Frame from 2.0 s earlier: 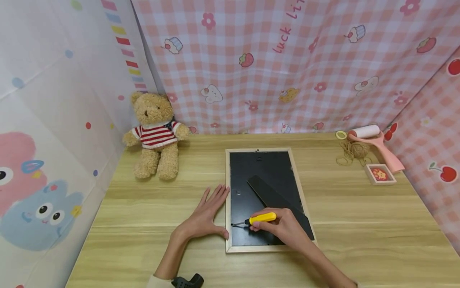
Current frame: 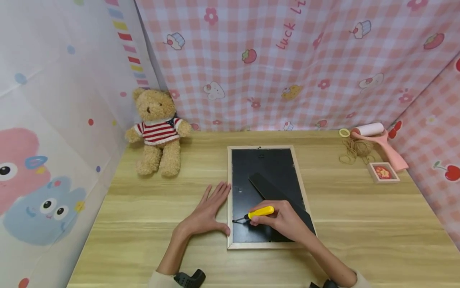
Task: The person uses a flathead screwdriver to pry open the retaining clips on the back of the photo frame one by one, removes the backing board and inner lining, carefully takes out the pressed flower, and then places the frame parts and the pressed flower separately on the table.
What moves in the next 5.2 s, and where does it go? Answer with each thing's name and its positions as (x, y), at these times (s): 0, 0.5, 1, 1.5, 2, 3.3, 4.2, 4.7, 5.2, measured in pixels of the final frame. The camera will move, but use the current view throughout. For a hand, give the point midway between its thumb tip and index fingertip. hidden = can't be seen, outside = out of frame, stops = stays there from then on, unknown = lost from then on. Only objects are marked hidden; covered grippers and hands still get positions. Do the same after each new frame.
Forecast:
yellow-handled screwdriver: (254, 214) (251, 217) (240, 216) (271, 187) (295, 150) (323, 177) (318, 179) (255, 171) (241, 173)
wooden photo frame: (268, 194) (268, 194) (267, 193) (268, 194) (268, 193) (261, 177) (266, 179) stops
black backing board with stand: (268, 194) (268, 194) (268, 194) (268, 194) (268, 193) (261, 177) (266, 179) stops
left hand: (230, 203) (230, 203) (230, 203) (230, 208) (236, 226) (218, 183) (220, 175) (223, 181) (222, 181)
right hand: (248, 212) (244, 216) (234, 216) (258, 188) (283, 147) (314, 177) (307, 175) (251, 170) (236, 172)

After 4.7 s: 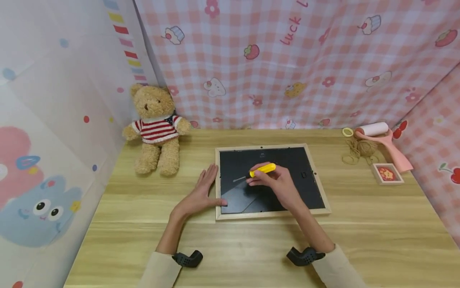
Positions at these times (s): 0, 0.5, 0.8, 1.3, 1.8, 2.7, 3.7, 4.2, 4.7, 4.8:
yellow-handled screwdriver: (256, 172) (241, 173) (240, 171) (232, 169) (232, 165) (217, 168) hidden hidden (426, 225) (426, 225)
left hand: (223, 181) (222, 181) (223, 181) (222, 181) (223, 181) (224, 180) (223, 181) (223, 180) (223, 151) (223, 150)
right hand: (252, 170) (237, 172) (234, 170) (227, 171) (227, 168) (216, 169) unknown

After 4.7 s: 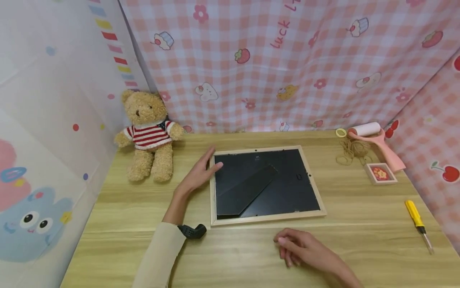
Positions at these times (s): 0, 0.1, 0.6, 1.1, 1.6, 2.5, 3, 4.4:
wooden photo frame: (264, 184) (264, 185) (256, 195) (256, 203) (253, 200) stops
black backing board with stand: (264, 184) (264, 184) (256, 195) (256, 203) (253, 200) (251, 200) stops
left hand: (217, 154) (217, 154) (205, 177) (211, 206) (211, 218) (220, 175) stops

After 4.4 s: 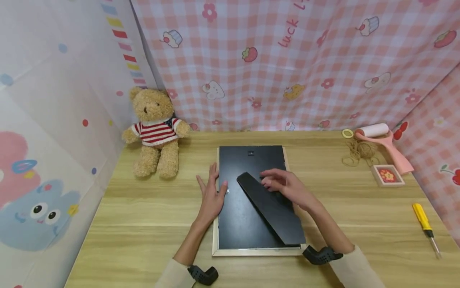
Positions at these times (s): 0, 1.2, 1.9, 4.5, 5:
black backing board with stand: (256, 195) (289, 192) (372, 237) (387, 246) (382, 240)
left hand: (223, 175) (243, 164) (321, 199) (339, 206) (241, 169)
right hand: (263, 175) (323, 178) (396, 218) (411, 207) (337, 178)

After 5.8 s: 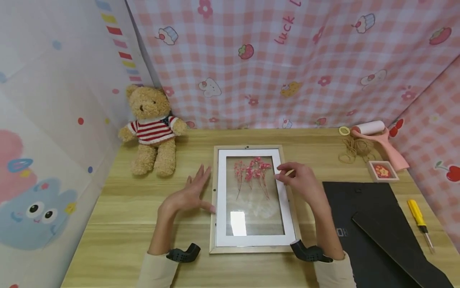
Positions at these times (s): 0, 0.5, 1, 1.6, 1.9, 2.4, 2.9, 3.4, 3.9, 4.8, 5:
large pink pressed flower sprig: (262, 172) (261, 171) (257, 170) (262, 166) (265, 163) (273, 159) (308, 147) (327, 139) stops
right hand: (274, 172) (266, 185) (261, 190) (265, 185) (267, 183) (275, 179) (307, 164) (331, 156) (331, 153) (291, 156) (265, 169)

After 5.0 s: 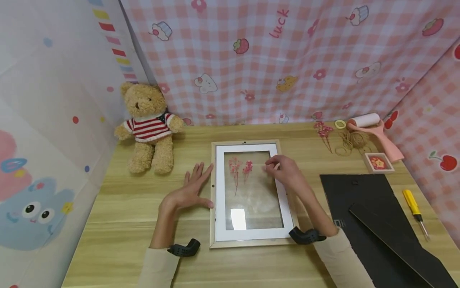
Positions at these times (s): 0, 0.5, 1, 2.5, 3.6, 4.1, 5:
small pink pressed flower sprig: (248, 168) (247, 167) (243, 165) (304, 135) (310, 132) stops
right hand: (263, 165) (247, 174) (246, 178) (304, 147) (306, 145) (250, 175) (238, 183)

